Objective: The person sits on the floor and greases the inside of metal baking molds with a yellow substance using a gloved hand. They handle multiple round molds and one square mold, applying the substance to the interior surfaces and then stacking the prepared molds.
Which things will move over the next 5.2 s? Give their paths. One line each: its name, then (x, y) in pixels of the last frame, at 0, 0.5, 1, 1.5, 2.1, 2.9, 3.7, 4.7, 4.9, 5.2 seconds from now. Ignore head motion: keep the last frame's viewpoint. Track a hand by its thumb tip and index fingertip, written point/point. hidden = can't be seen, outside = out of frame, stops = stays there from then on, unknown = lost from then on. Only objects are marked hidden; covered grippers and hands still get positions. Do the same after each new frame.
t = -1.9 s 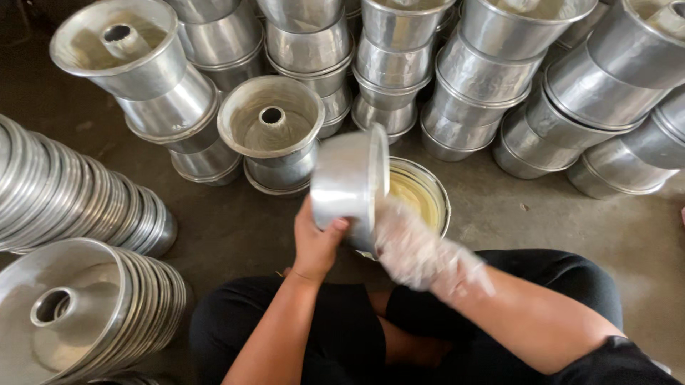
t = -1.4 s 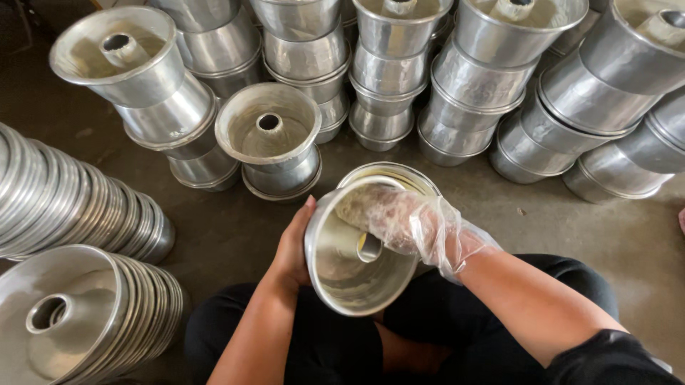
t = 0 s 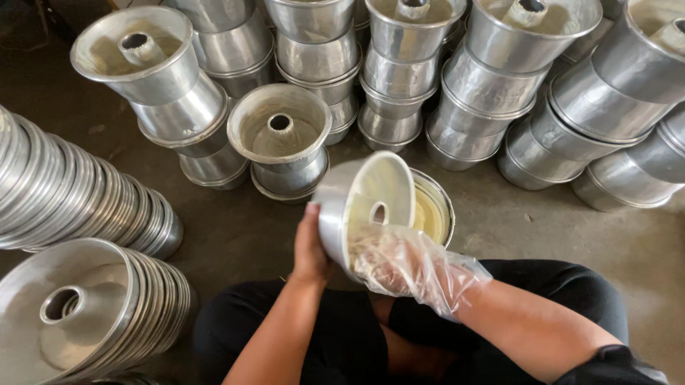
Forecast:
round aluminum tube mold: (364, 217) (371, 255) (361, 201) (345, 214) (354, 219) (294, 116) (273, 105) stops
round aluminum tube mold: (64, 307) (64, 307) (64, 307) (64, 307) (64, 307) (64, 307) (64, 307) (127, 266) (163, 231) (175, 215)
grease-soaked yellow sponge: hidden (386, 221) (379, 205) (373, 190) (385, 204) (427, 143) (393, 166) (261, 218) (264, 223) (309, 203)
stack of nested tube molds: (139, 310) (139, 310) (139, 310) (139, 310) (139, 310) (139, 310) (139, 310) (151, 312) (185, 277) (185, 245)
left hand: (312, 205)/(338, 197) (332, 208)/(359, 218) (352, 236)/(348, 213) (290, 203)/(317, 194) (301, 212)/(331, 197) (326, 153)/(290, 114) (313, 121)/(278, 83) (72, 283)/(60, 278) (108, 262)/(94, 257) (114, 227)/(108, 230)
right hand: (365, 273)/(348, 256) (384, 238)/(369, 218) (371, 227)/(357, 221) (366, 227)/(356, 217) (379, 208)/(374, 201) (427, 169)/(410, 140) (396, 180)/(386, 164) (275, 208)/(258, 199) (279, 209)/(259, 202) (323, 201)/(302, 190)

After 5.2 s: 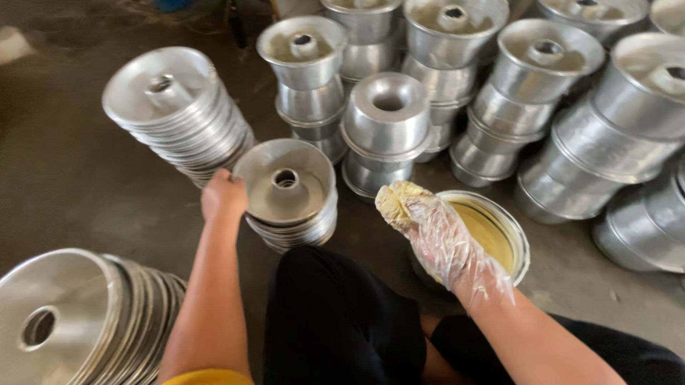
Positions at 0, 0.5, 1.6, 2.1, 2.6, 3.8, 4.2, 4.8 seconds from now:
round aluminum tube mold: (284, 182) (389, 201) (473, 247) (444, 183) (425, 182) (428, 216) (439, 216) (450, 206)
grease-soaked yellow sponge: (398, 203) (459, 183) hidden (487, 262) (518, 218) (435, 260) (442, 266) (470, 255)
left hand: (237, 178)/(231, 180) (361, 181)/(349, 174) (465, 254)/(468, 243) (415, 223)/(425, 204) (374, 197)/(400, 186) (391, 203)/(410, 207) (398, 194)/(420, 198) (411, 225)/(426, 206)
right hand: (413, 205)/(396, 190) (462, 200)/(455, 185) (445, 256)/(441, 251) (466, 264)/(474, 260) (521, 224)/(505, 226) (423, 275)/(414, 269) (437, 278)/(433, 274) (459, 253)/(452, 237)

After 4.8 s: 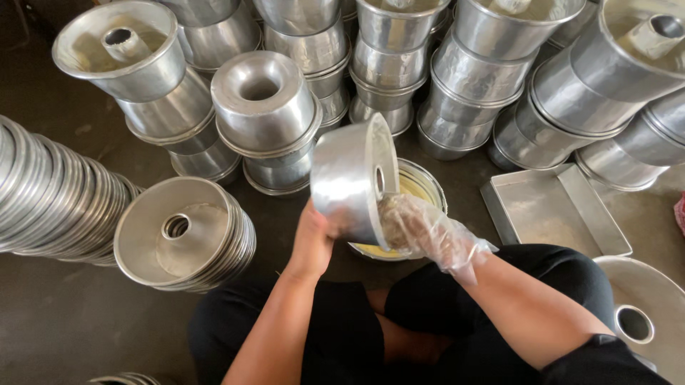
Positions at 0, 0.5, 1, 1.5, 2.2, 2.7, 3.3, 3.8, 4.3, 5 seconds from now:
round aluminum tube mold: (355, 182) (362, 176) (353, 181) (353, 187) (385, 233) (347, 184) (387, 178) (271, 48) (238, 56) (234, 56)
grease-soaked yellow sponge: (392, 219) (384, 217) (378, 215) (373, 208) (366, 197) (377, 227) (334, 139) (289, 47) (258, 40) (571, 141)
left hand: (323, 215)/(335, 186) (368, 207)/(359, 178) (327, 197)/(339, 187) (320, 202)/(336, 192) (331, 187)/(362, 195) (318, 202)/(332, 198) (381, 243)/(353, 195) (271, 175)/(276, 145) (272, 162)/(273, 134) (429, 187)/(435, 178)
right hand: (381, 221)/(371, 207) (375, 226)/(363, 206) (376, 226)/(367, 213) (368, 236)/(362, 224) (376, 203)/(374, 198) (366, 245)/(365, 239) (384, 159)/(374, 146) (313, 23)/(291, 30) (254, 19)/(247, 21) (613, 130)/(572, 122)

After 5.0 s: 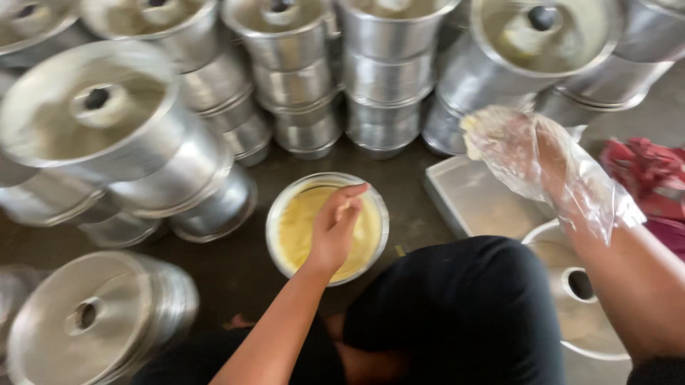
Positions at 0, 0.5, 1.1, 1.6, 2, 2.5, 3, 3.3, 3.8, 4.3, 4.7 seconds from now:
grease-soaked yellow sponge: (477, 130) (506, 163) (475, 167) (475, 165) (474, 162) (478, 159) stops
tall stack of greased tube molds: (498, 75) (498, 75) (482, 91) (481, 88) (482, 82) (482, 78) (474, 80) (474, 80) (475, 80) (474, 85) (480, 79)
left hand: (356, 203)/(363, 191) (442, 136)/(428, 135) (433, 102)/(432, 116) (433, 93)/(437, 109) (434, 88)/(437, 102) (435, 84)/(435, 95) (431, 131)/(421, 128) (431, 149)/(422, 147) (439, 143)/(439, 147) stops
right hand: (510, 115)/(475, 111) (509, 161)/(506, 152) (474, 176)/(471, 165) (464, 164)/(464, 155) (470, 168)/(469, 156) (473, 166)/(474, 156) (474, 165)/(475, 156) (474, 167)/(475, 158) (476, 173)/(476, 165) stops

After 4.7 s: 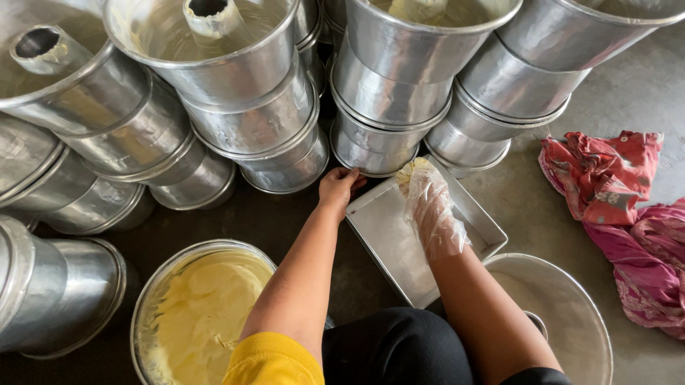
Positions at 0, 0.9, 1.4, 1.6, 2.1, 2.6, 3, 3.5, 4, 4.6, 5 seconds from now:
grease-soaked yellow sponge: (412, 174) (422, 161) (414, 170) (413, 171) (414, 172) (427, 154) hidden hidden hidden hidden (417, 161)
tall stack of greased tube molds: (392, 88) (392, 87) (383, 87) (385, 88) (386, 89) (383, 99) stops
left hand: (359, 165)/(359, 170) (353, 167)/(355, 170) (347, 165)/(348, 168) (347, 164)/(347, 167) (349, 162)/(348, 165) (347, 165)/(347, 167) (345, 165)/(346, 168) (344, 167)/(343, 169) (347, 164)/(348, 171) (348, 165)/(347, 167) (349, 172)/(351, 166)
right hand: (410, 191)/(410, 182) (414, 165)/(414, 160) (409, 174)/(411, 169) (409, 174)/(412, 170) (409, 173)/(413, 169) (442, 147)/(449, 138) (420, 149)/(420, 142) (417, 143)/(418, 137) (417, 148)/(418, 144) (413, 154)/(414, 153) (405, 167)/(406, 168)

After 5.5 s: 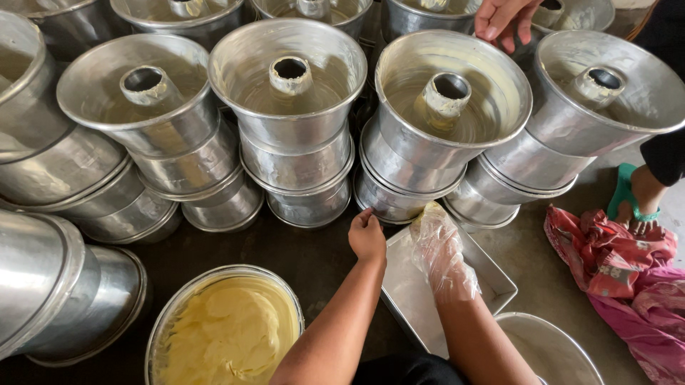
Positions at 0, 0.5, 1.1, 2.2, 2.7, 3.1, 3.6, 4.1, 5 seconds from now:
square metal baking pan: (444, 283) (444, 283) (439, 289) outside hidden hidden hidden hidden outside
grease-soaked yellow sponge: (429, 215) (437, 220) (448, 248) (470, 241) (167, 265) outside (253, 318) (262, 285) outside
left hand: (372, 216)/(371, 209) (377, 222)/(371, 215) (378, 271)/(378, 261) (365, 310)/(364, 287) outside/(62, 379) outside outside outside outside
right hand: (415, 221)/(415, 224) (428, 233)/(428, 234) (445, 256)/(445, 254) (468, 257)/(466, 246) (165, 352)/(146, 328) outside (217, 312)/(216, 294) (253, 300)/(253, 286) outside

